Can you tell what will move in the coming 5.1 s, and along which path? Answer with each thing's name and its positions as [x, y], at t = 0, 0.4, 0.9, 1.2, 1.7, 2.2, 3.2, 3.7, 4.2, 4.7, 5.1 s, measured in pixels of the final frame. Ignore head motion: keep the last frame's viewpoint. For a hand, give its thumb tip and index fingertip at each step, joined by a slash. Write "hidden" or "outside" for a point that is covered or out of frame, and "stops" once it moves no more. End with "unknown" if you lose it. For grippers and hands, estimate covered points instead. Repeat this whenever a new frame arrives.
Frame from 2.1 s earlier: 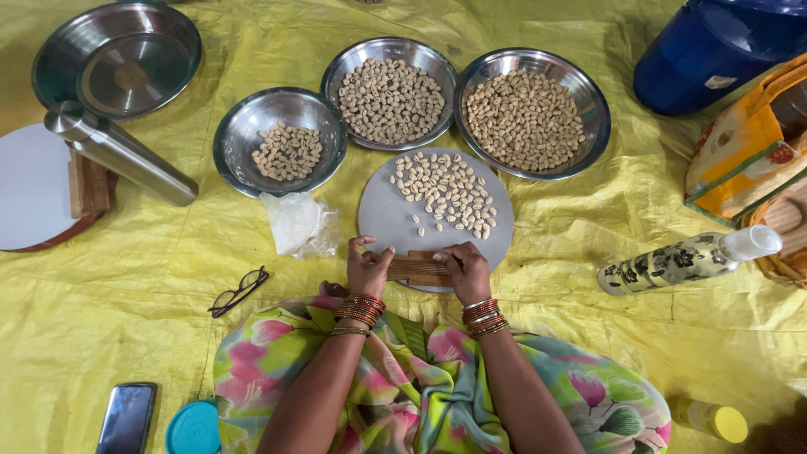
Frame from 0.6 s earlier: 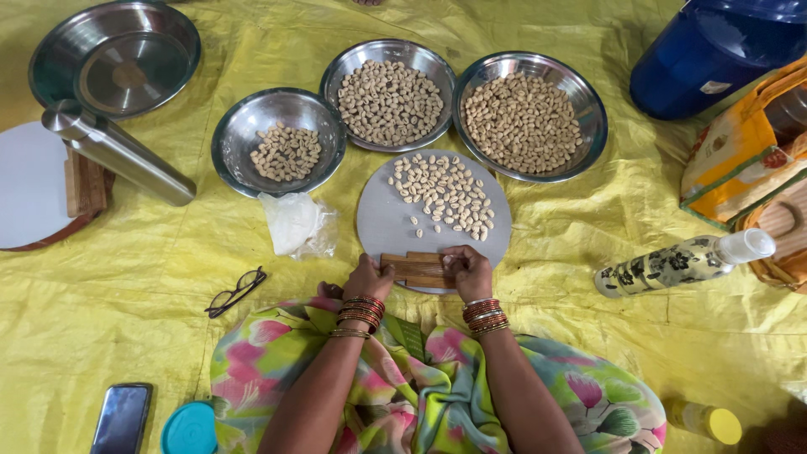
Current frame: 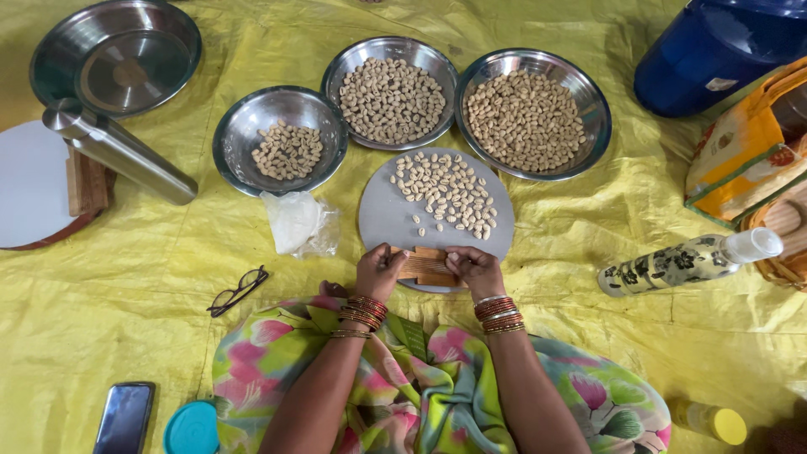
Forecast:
small dough piece: [454, 257] [447, 261] [438, 266] [442, 267] [449, 268] [450, 268] hidden hidden hidden hidden hidden
left hand: [407, 252]/[391, 269] [407, 254]/[394, 269] [406, 255]/[393, 269] [405, 257]/[391, 271] [405, 257]/[392, 271] [396, 253]/[386, 267] [398, 258]/[398, 246] [414, 261]/[424, 249] [418, 263]/[429, 282] [419, 262]/[424, 277] [406, 263]/[409, 258]
right hand: [453, 255]/[449, 252] [441, 266]/[438, 260] [444, 267]/[443, 262] [448, 267]/[447, 264] [455, 269]/[457, 268] [459, 263]/[455, 264] [423, 275]/[422, 257] [419, 279]/[414, 267] [430, 278]/[422, 271] [441, 272]/[431, 264] [486, 249]/[477, 235]

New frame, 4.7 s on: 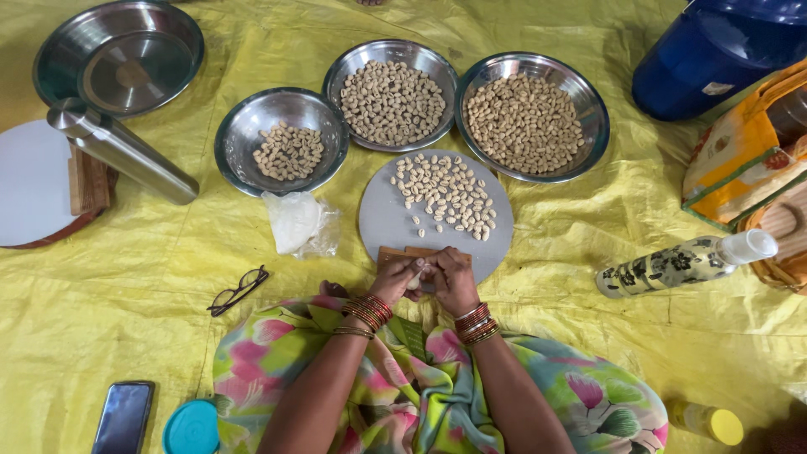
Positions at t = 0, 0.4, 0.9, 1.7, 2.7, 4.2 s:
left hand: [418, 262]/[423, 276] [405, 263]/[408, 257] [411, 271]/[413, 245] [421, 270]/[416, 249] [376, 253]/[373, 254] [383, 252]/[376, 251]
right hand: [440, 271]/[430, 264] [485, 248]/[476, 234] [421, 279]/[414, 262] [447, 254]/[447, 249] [470, 244]/[466, 242] [455, 258]/[450, 251]

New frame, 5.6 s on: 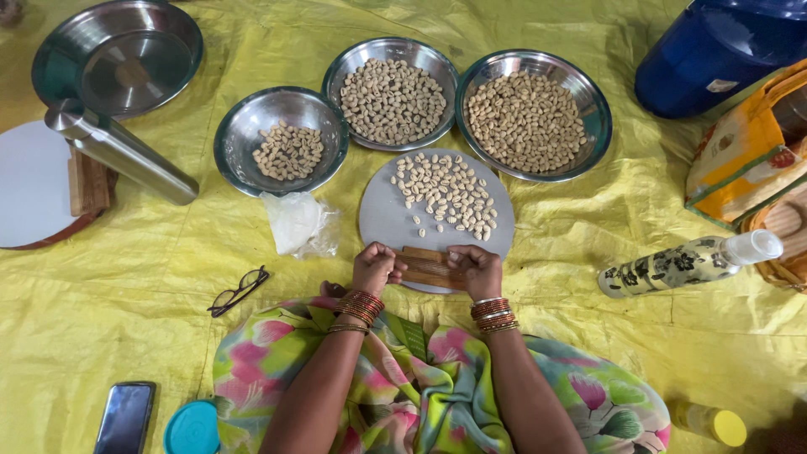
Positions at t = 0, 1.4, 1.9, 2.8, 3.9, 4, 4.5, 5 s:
small dough piece: [453, 261] [461, 252] [442, 264] [445, 269] [457, 268] [460, 268] [458, 264] [443, 231]
left hand: [391, 258]/[393, 257] [407, 254]/[390, 273] [407, 253]/[390, 269] [405, 254]/[393, 269] [403, 251]/[389, 271] [401, 248]/[388, 272] [383, 241]/[380, 265] [385, 256]/[374, 267]
right hand: [460, 255]/[450, 249] [468, 253]/[464, 254] [442, 268]/[442, 262] [450, 269]/[449, 263] [466, 269]/[461, 266] [469, 271]/[462, 266] [459, 266]/[464, 267] [462, 246]/[460, 227]

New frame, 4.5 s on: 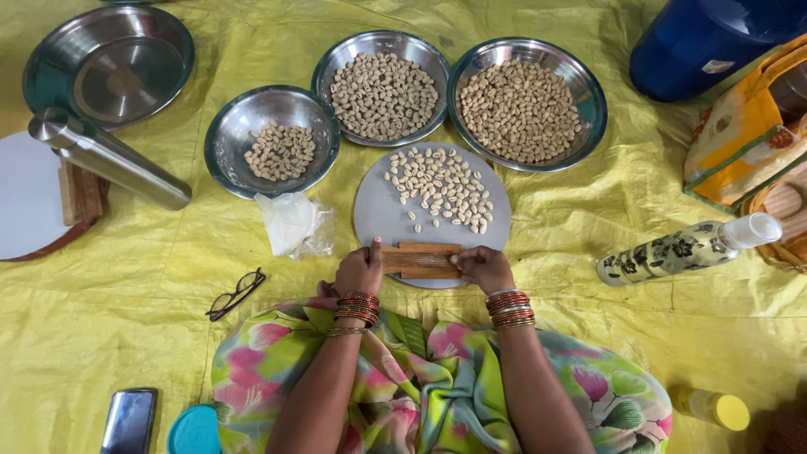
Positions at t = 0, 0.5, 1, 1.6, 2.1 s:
small dough piece: [455, 259] [438, 226] hidden hidden hidden
left hand: [378, 239]/[377, 262] [381, 254]/[371, 265] [387, 254]/[378, 248] [390, 259]/[387, 256] [394, 262]/[390, 258]
right hand: [457, 260]/[461, 261] [459, 241]/[456, 221] [438, 266]/[422, 249] [453, 227]/[441, 206] [436, 244]/[424, 221]

